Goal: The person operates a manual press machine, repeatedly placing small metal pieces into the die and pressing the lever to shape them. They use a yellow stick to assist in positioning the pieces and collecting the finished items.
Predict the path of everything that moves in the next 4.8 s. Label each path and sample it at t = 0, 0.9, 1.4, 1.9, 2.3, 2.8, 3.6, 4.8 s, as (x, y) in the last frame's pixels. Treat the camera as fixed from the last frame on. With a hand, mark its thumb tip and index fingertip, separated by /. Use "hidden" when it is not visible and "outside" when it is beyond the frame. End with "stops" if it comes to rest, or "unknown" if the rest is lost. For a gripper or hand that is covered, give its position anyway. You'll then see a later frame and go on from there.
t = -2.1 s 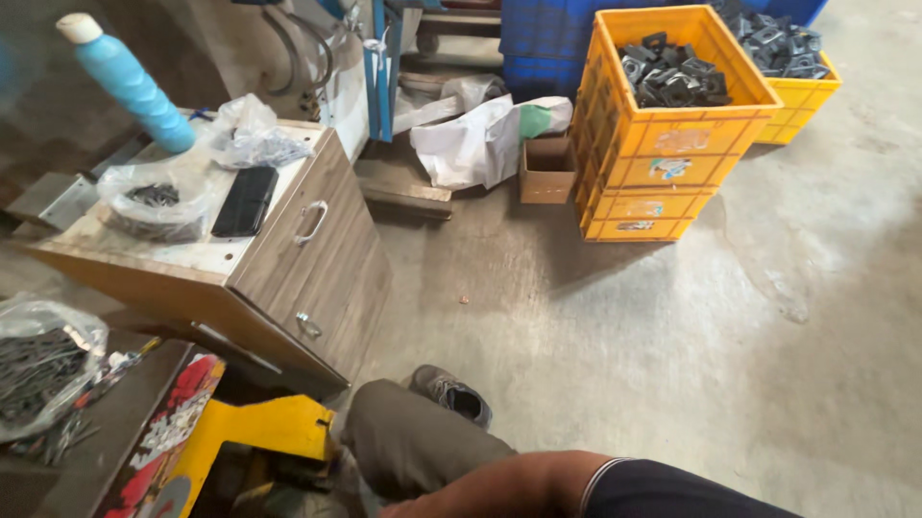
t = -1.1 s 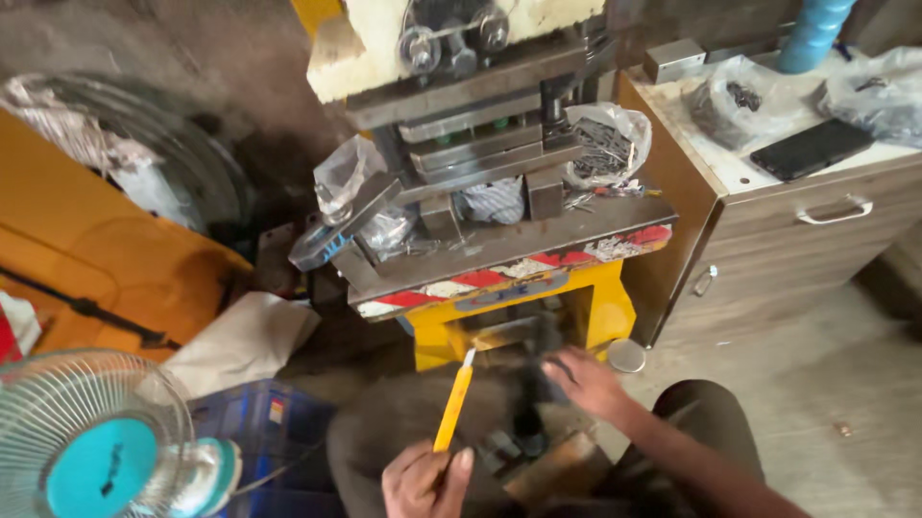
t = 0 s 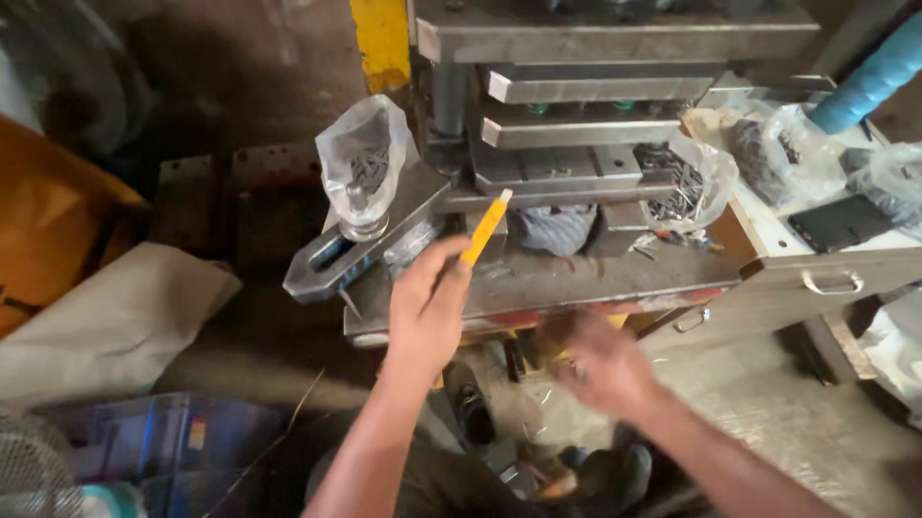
yellow stick with metal tip: (486, 230) (461, 210) (463, 186) (477, 187) (481, 199) (444, 250) (476, 251) (471, 256)
left hand: (461, 272)/(467, 251) (449, 244)/(451, 227) (447, 201)/(450, 190) (467, 203)/(468, 185) (478, 236)/(474, 216) (437, 292)/(433, 273) (467, 288)/(460, 269) (460, 295)/(455, 278)
right hand: (548, 373)/(546, 336) (486, 218)/(501, 171) (482, 210)/(489, 156) (482, 213)/(493, 140) (496, 210)/(503, 152) (514, 194)/(507, 165) (509, 200)/(507, 176) (520, 205)/(522, 148)

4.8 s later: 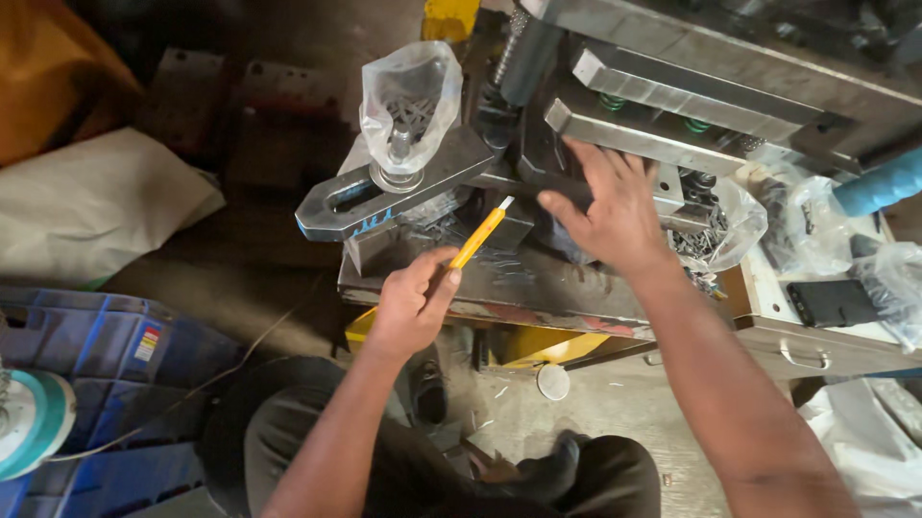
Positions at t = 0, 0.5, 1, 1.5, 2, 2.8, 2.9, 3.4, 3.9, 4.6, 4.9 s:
yellow stick with metal tip: (478, 237) (477, 242) (466, 230) (459, 232) (457, 232) (469, 236) (472, 236) (488, 234) (500, 235) stops
small thin metal strip: hidden hidden hidden hidden hidden (608, 243) (610, 195) hidden hidden hidden hidden
left hand: (456, 274)/(456, 256) (454, 279)/(454, 261) (442, 271)/(440, 252) (436, 270)/(435, 253) (434, 270)/(432, 252) (449, 275)/(448, 257) (452, 276)/(452, 257) (466, 274)/(464, 254) (480, 275)/(476, 250) stops
right hand: (543, 201)/(563, 143) (551, 198)/(582, 120) (558, 219)/(576, 177) (560, 291)/(563, 275) (488, 318)/(495, 301) (610, 266)/(610, 249) (605, 235)/(610, 210) (574, 176)/(602, 116) (591, 178)/(612, 118) (608, 178)/(633, 121) (608, 181)/(644, 116)

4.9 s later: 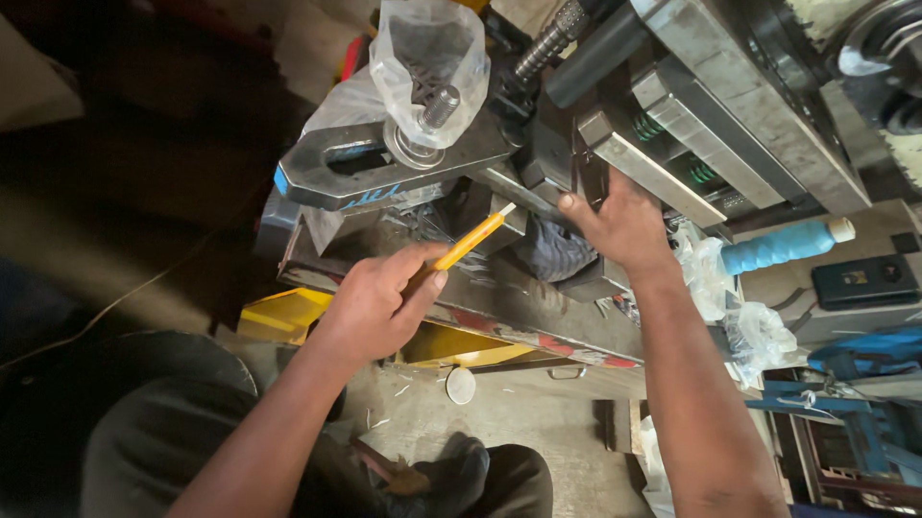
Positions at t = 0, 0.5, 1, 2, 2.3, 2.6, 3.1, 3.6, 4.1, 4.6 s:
yellow stick with metal tip: (471, 239) (468, 238) (470, 240) (521, 162) (504, 145) (456, 104) (436, 98) (461, 120) (509, 139) (521, 149)
left hand: (443, 277)/(445, 248) (438, 275)/(439, 249) (442, 277)/(443, 248) (504, 170)/(504, 160) (483, 151)/(484, 143) (439, 103)/(440, 93) (422, 84)/(395, 89) (448, 105)/(430, 108) (489, 131)/(481, 130) (516, 153)/(512, 146)
right hand: (565, 202)/(606, 148) (548, 206)/(598, 142) (554, 209)/(602, 149) (527, 293)/(525, 292) (511, 290)/(513, 279) (506, 290)/(508, 280) (503, 297)/(509, 293) (518, 298)/(524, 285) (533, 297)/(537, 290) (538, 296)/(544, 290)

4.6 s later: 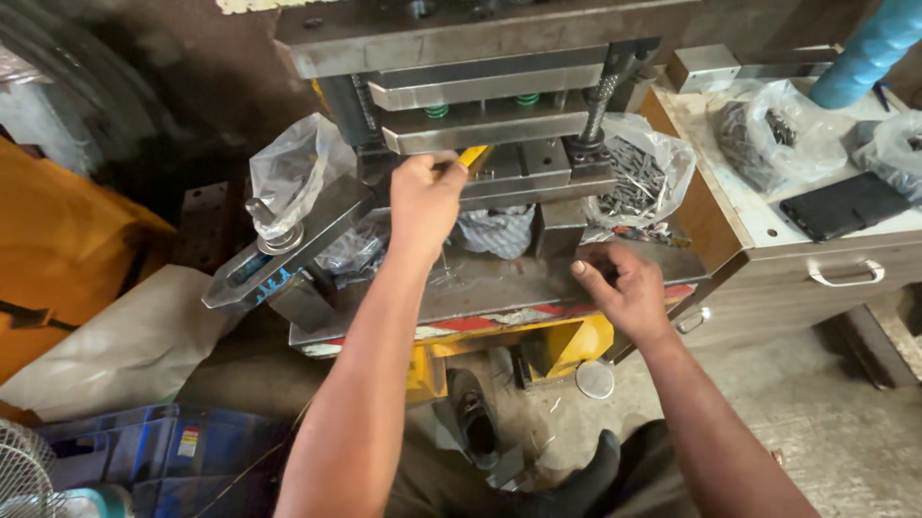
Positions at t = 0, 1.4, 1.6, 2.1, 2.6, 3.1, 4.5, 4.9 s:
yellow stick with metal tip: (468, 157) (403, 259) (385, 263) (387, 264) (379, 270) (408, 260) (415, 257) (421, 255)
left hand: (463, 163)/(462, 159) (399, 291)/(387, 265) (386, 295)/(378, 270) (384, 298)/(373, 272) (378, 304)/(368, 278) (404, 292)/(395, 267) (410, 290)/(401, 263) (413, 289)/(406, 262)
right hand: (576, 265)/(585, 256) (543, 197)/(563, 148) (601, 186)/(603, 176) (541, 200)/(549, 167) (676, 195)/(685, 173) (522, 224)/(548, 151) (546, 229)/(577, 150) (532, 227)/(580, 144)

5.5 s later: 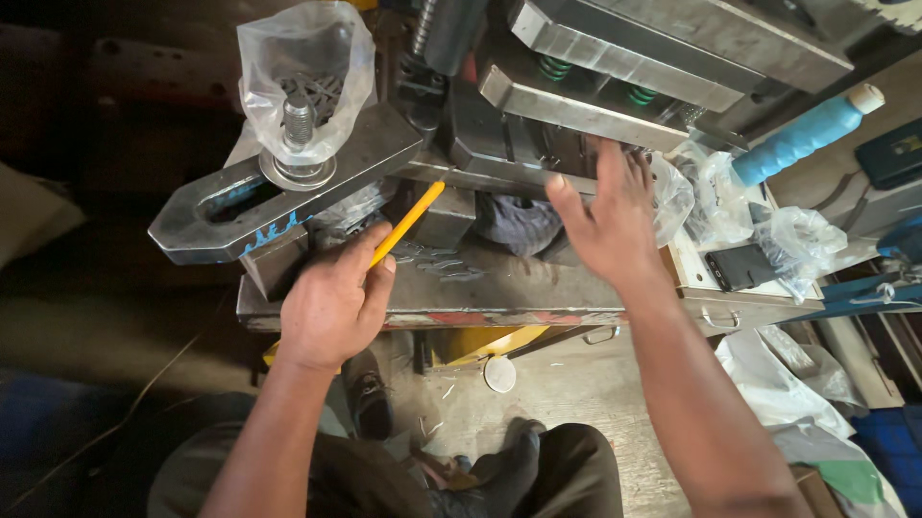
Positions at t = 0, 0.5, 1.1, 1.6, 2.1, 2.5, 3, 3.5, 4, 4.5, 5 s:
yellow stick with metal tip: (408, 222) (414, 222) (398, 220) (331, 239) (245, 227) (221, 221) (256, 227) (275, 231) (309, 228) (322, 232) (359, 229)
small thin metal strip: hidden hidden hidden hidden hidden hidden hidden (502, 278) (529, 264) (570, 245) (571, 245)
left hand: (389, 262)/(384, 225) (394, 263)/(389, 225) (381, 260)/(373, 223) (323, 275)/(311, 248) (241, 271)/(223, 241) (216, 268)/(205, 234) (251, 270)/(238, 239) (272, 272)/(260, 241) (302, 270)/(291, 239) (319, 269)/(308, 236) (350, 262)/(337, 233)
right hand: (555, 185)/(596, 132) (558, 156)/(587, 115) (540, 163)/(575, 116) (602, 276)/(606, 262) (536, 272)/(546, 266) (535, 274)/(548, 265) (531, 288)/(546, 274) (509, 287)/(516, 279) (533, 273)/(543, 265) (574, 258)/(570, 256) (578, 258)/(582, 240)

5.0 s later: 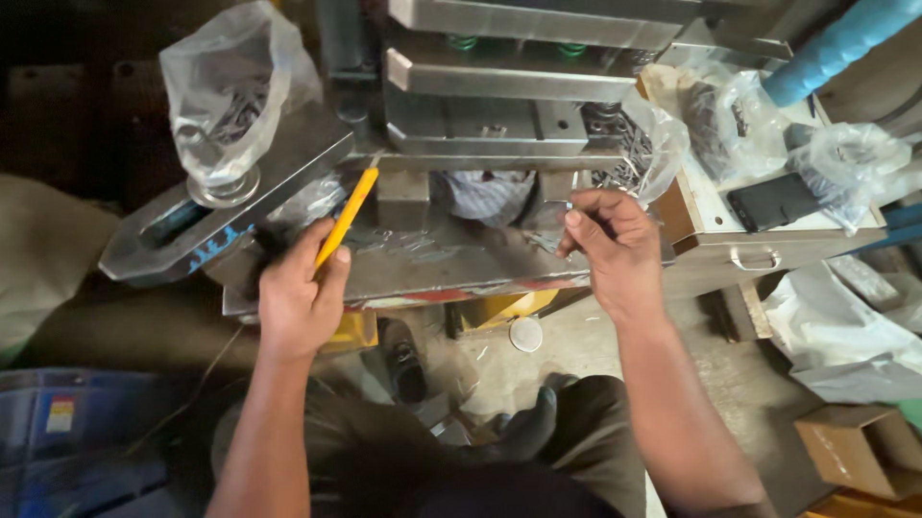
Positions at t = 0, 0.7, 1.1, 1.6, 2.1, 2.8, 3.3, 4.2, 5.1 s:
yellow stick with metal tip: (347, 216) (356, 210) (356, 209) (359, 214) (387, 201) (408, 194) (413, 192) (406, 200) (376, 204)
small thin metal strip: (563, 204) (542, 237) (520, 236) (510, 248) (555, 156) hidden hidden hidden hidden
left hand: (344, 249)/(328, 223) (351, 245)/(338, 215) (351, 245)/(337, 216) (355, 248)/(342, 219) (379, 242)/(367, 209) (397, 237)/(387, 200) (401, 237)/(391, 199) (396, 246)/(385, 209) (370, 241)/(358, 209)
right hand: (571, 218)/(575, 198) (562, 240)/(554, 206) (530, 246)/(532, 234) (527, 250)/(525, 236) (570, 168)/(568, 143) (544, 96)/(574, 45) (549, 88)/(567, 40) (551, 118)/(578, 59) (600, 211)/(622, 184)

